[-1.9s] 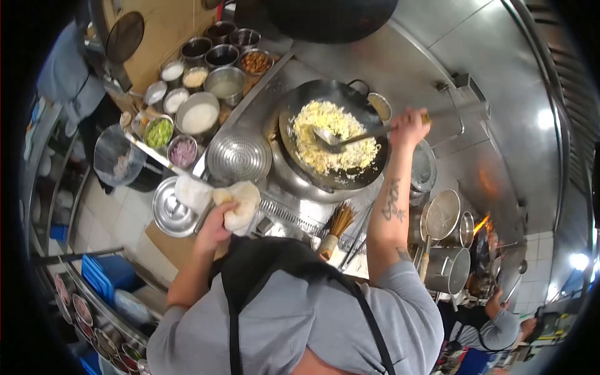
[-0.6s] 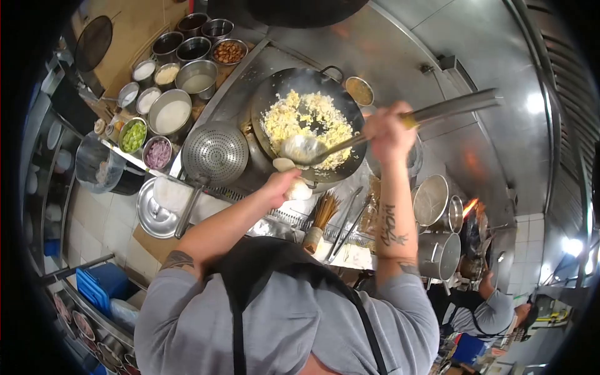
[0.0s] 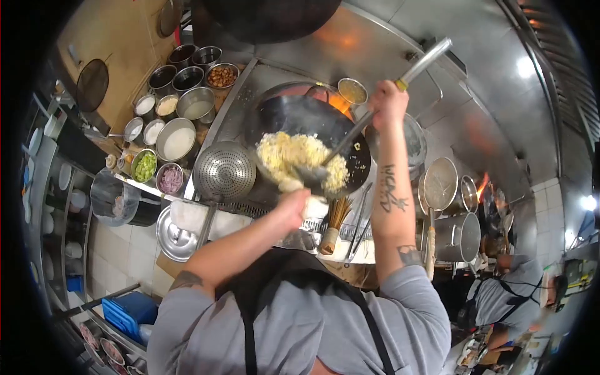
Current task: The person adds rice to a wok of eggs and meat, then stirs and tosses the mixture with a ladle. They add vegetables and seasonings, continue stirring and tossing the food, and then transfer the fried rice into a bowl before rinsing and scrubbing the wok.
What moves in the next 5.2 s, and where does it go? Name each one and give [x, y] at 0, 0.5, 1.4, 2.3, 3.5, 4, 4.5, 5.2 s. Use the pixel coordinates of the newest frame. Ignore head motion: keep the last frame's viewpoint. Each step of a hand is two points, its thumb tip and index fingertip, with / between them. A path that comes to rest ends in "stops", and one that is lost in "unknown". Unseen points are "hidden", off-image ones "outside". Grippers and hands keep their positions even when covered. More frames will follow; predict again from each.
black two-handled wok with fried rice: [311, 146] [308, 141] [302, 130] [294, 126] [307, 127] [323, 147] [323, 149] [321, 130]
long steel ladle with taped handle: [375, 111] [370, 116] [360, 112] [354, 79] [371, 120] [368, 125] [383, 118] [417, 125]
folded stained white cloth: [309, 202] [302, 197] [299, 183] [234, 223] [302, 186] [305, 207] [299, 226] [237, 236]
left hand: [312, 192]/[318, 196] [308, 191]/[312, 194] [303, 173]/[304, 173] [230, 231]/[236, 220] [302, 175]/[306, 178] [309, 200]/[311, 200] [304, 216]/[305, 212] [227, 232]/[243, 224]
right hand: [381, 82]/[386, 88] [373, 92]/[381, 100] [371, 88]/[380, 102] [350, 61]/[359, 67] [378, 102]/[387, 111] [384, 101]/[384, 106] [387, 93]/[392, 104] [439, 105]/[440, 113]

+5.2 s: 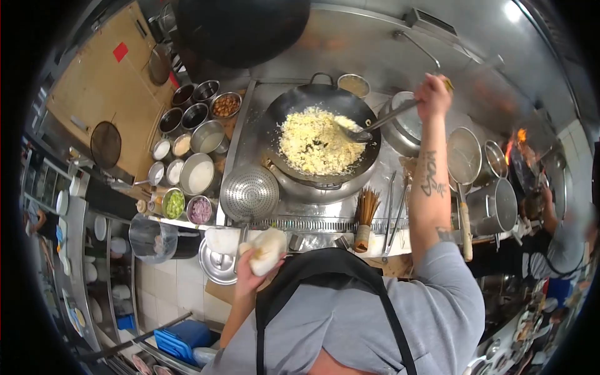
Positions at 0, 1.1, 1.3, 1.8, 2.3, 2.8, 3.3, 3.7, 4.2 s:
black two-handled wok with fried rice: [321, 134] [322, 149] [320, 165] [321, 163] [319, 136] [319, 136] [319, 136] [319, 136] [320, 161]
long steel ladle with taped handle: [412, 103] [377, 109] [393, 108] [389, 88] [405, 109] [375, 103] [341, 131] [349, 106] [383, 108]
folded stained white cloth: [266, 250] [329, 203] [319, 243] [318, 238] [286, 216] [267, 231] [294, 228] [320, 233] [313, 232]
left hand: [256, 248]/[271, 238] [331, 190]/[338, 191] [325, 233]/[327, 224] [324, 233]/[328, 226] [283, 213]/[286, 209] [258, 230]/[261, 222] [289, 230]/[292, 218] [314, 238]/[305, 213] [349, 214]/[339, 219]
right hand: [429, 76]/[432, 84] [377, 88]/[382, 92] [399, 91]/[408, 102] [403, 64]/[410, 76] [410, 84]/[413, 94] [358, 85]/[363, 96] [312, 120]/[321, 126] [335, 97]/[343, 103] [371, 81]/[382, 86]

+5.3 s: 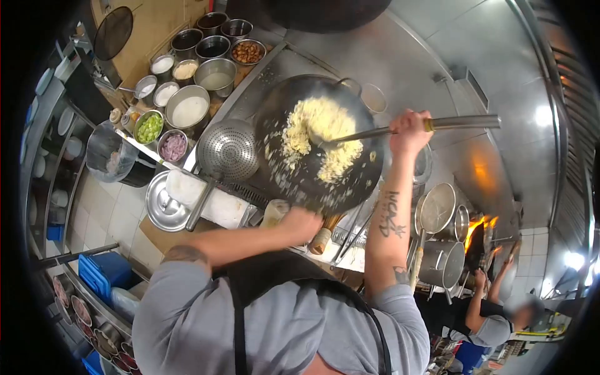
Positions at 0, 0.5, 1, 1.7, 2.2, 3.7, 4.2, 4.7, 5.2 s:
black two-handled wok with fried rice: [319, 145] [325, 128] stops
long steel ladle with taped handle: [396, 129] [384, 134] [349, 209] [357, 192] stops
shallow steel vegetable bowl: outside outside outside outside outside [373, 133] [350, 157] [410, 204] [418, 288]
small glass seasoning shaker: [116, 116] [116, 116] hidden hidden hidden [116, 117] [91, 125] [191, 107] [306, 99]
left hand: [318, 226]/[313, 223] [323, 188]/[322, 188] [328, 186]/[322, 185] [316, 191]/[326, 172] [306, 219]/[317, 205] [121, 128]/[118, 118] [97, 129]/[90, 123] [194, 108]/[196, 89] [295, 108]/[305, 91]
right hand: [412, 109]/[417, 118] [385, 113]/[390, 124] [345, 219]/[341, 217] outside outside [379, 161]/[371, 151] [364, 166]/[351, 153] [406, 232]/[399, 231] [400, 313]/[398, 312]

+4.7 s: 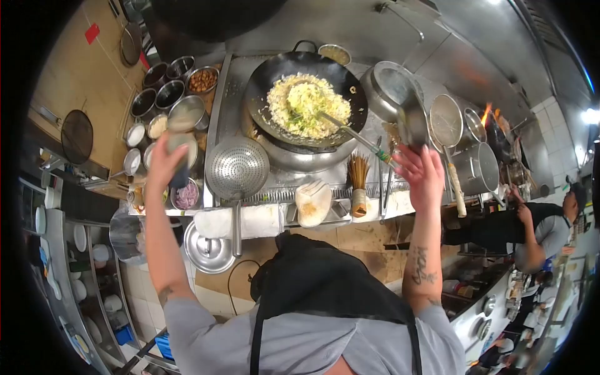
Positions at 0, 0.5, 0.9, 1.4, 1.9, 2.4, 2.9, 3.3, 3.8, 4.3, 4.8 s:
long steel ladle with taped handle: [366, 143] [366, 143] [366, 143] [366, 143] [366, 143] [366, 143] [366, 143] [366, 143] [366, 143] [348, 149] [343, 160]
shallow steel vegetable bowl: [414, 122] [464, 196] [433, 189] [420, 236] outside hidden hidden hidden hidden hidden hidden
small glass seasoning shaker: [180, 147] [275, 85] [262, 90] [266, 81] [216, 175] [89, 222] [112, 208] [123, 199] stops
left hand: [183, 147]/[175, 132] [270, 99]/[269, 79] [257, 103]/[254, 87] [264, 94]/[255, 79] [204, 145]/[203, 133] [106, 206]/[94, 201] [127, 205]/[118, 200] [130, 217]/[122, 218] [312, 211]/[302, 200] [317, 204]/[317, 193] [301, 205]/[309, 195]
right hand: [425, 149]/[418, 152] [460, 228]/[458, 229] [430, 223]/[432, 223] [405, 266]/[413, 264] outside [412, 359]/[417, 357] [366, 318]/[368, 315] [369, 319]/[367, 320] [420, 173]/[398, 174] [364, 170]/[362, 169] [358, 175]/[358, 162]

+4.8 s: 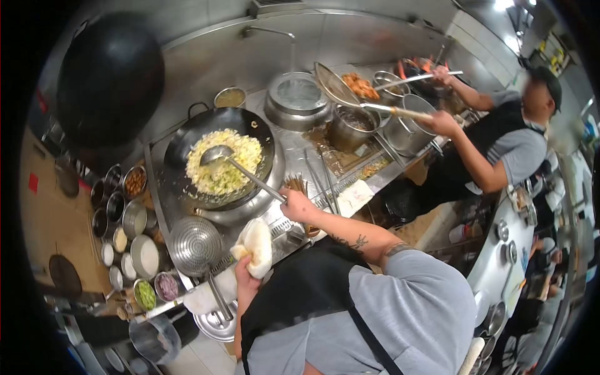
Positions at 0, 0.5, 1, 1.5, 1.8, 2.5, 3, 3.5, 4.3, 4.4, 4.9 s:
black two-handled wok with fried rice: [219, 157] [219, 157] [221, 157] [222, 157] [222, 166] [224, 173] [217, 156] [217, 156] [227, 165] [232, 178] [226, 178]
long steel ladle with taped handle: [274, 193] [264, 161] [287, 182] [294, 187] [303, 190] [281, 194] [277, 187] [273, 180] [319, 191] [337, 196] [291, 193]
folded stained white cloth: [255, 247] [245, 233] [242, 207] [244, 206] [249, 220] [241, 223] [242, 260] [243, 229] [255, 217] [263, 233] [262, 236]
left hand: [249, 256]/[255, 243] [236, 233]/[243, 223] [235, 198]/[241, 196] [235, 195]/[243, 194] [245, 213]/[252, 210] [245, 214]/[249, 212] [236, 263]/[240, 252] [232, 226]/[240, 219] [249, 207]/[257, 203] [255, 217]/[260, 211] [258, 230]/[260, 226]
right hand: [284, 204]/[281, 192] [259, 166]/[260, 160] [306, 191]/[298, 183] [315, 194]/[310, 182] [337, 197]/[327, 189] [309, 222]/[302, 212] [274, 191]/[272, 186] [276, 183]/[271, 173] [346, 197]/[330, 182] [368, 198]/[351, 186] [315, 215]/[313, 202]

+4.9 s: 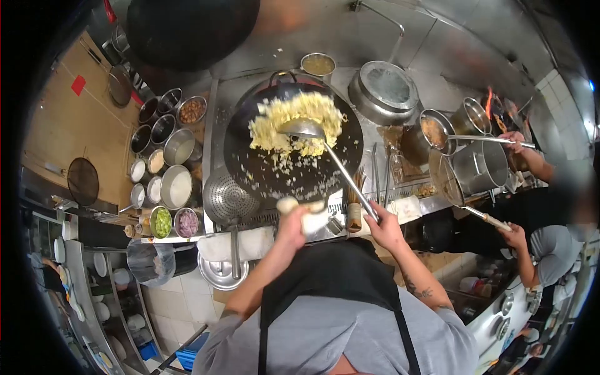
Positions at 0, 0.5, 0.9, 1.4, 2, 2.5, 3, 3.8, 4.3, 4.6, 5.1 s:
black two-handled wok with fried rice: [293, 143] [287, 153] [291, 142] [291, 154] [288, 122] [288, 122] [288, 122] [286, 145] [282, 145] [290, 139] [285, 143]
long steel ladle with taped handle: [351, 184] [365, 189] [345, 176] [338, 188] [334, 46] [323, 90] [348, 67] [326, 82] [317, 105] [309, 103] [325, 98]
folded stained white cloth: [307, 216] [301, 226] [304, 219] [313, 234] [301, 204] [286, 234] [293, 231] [317, 184] [307, 195] [313, 180] [313, 201]
left hand: [306, 209]/[310, 205] [301, 211]/[304, 205] [308, 209]/[310, 204] [311, 221]/[312, 213] [292, 194]/[301, 190] [277, 232]/[285, 225] [291, 225]/[296, 218] [317, 174]/[324, 174] [310, 188]/[312, 188] [314, 183]/[315, 183] [316, 196]/[315, 192]
right hand: [367, 217]/[370, 203] [392, 231]/[390, 215] [365, 205]/[363, 187] [348, 211]/[345, 188] [319, 23]/[329, 40] [314, 69]/[324, 74] [331, 53]/[340, 62] [314, 66]/[318, 73] [307, 82]/[315, 82] [301, 77]/[310, 80] [314, 80]/[326, 84]

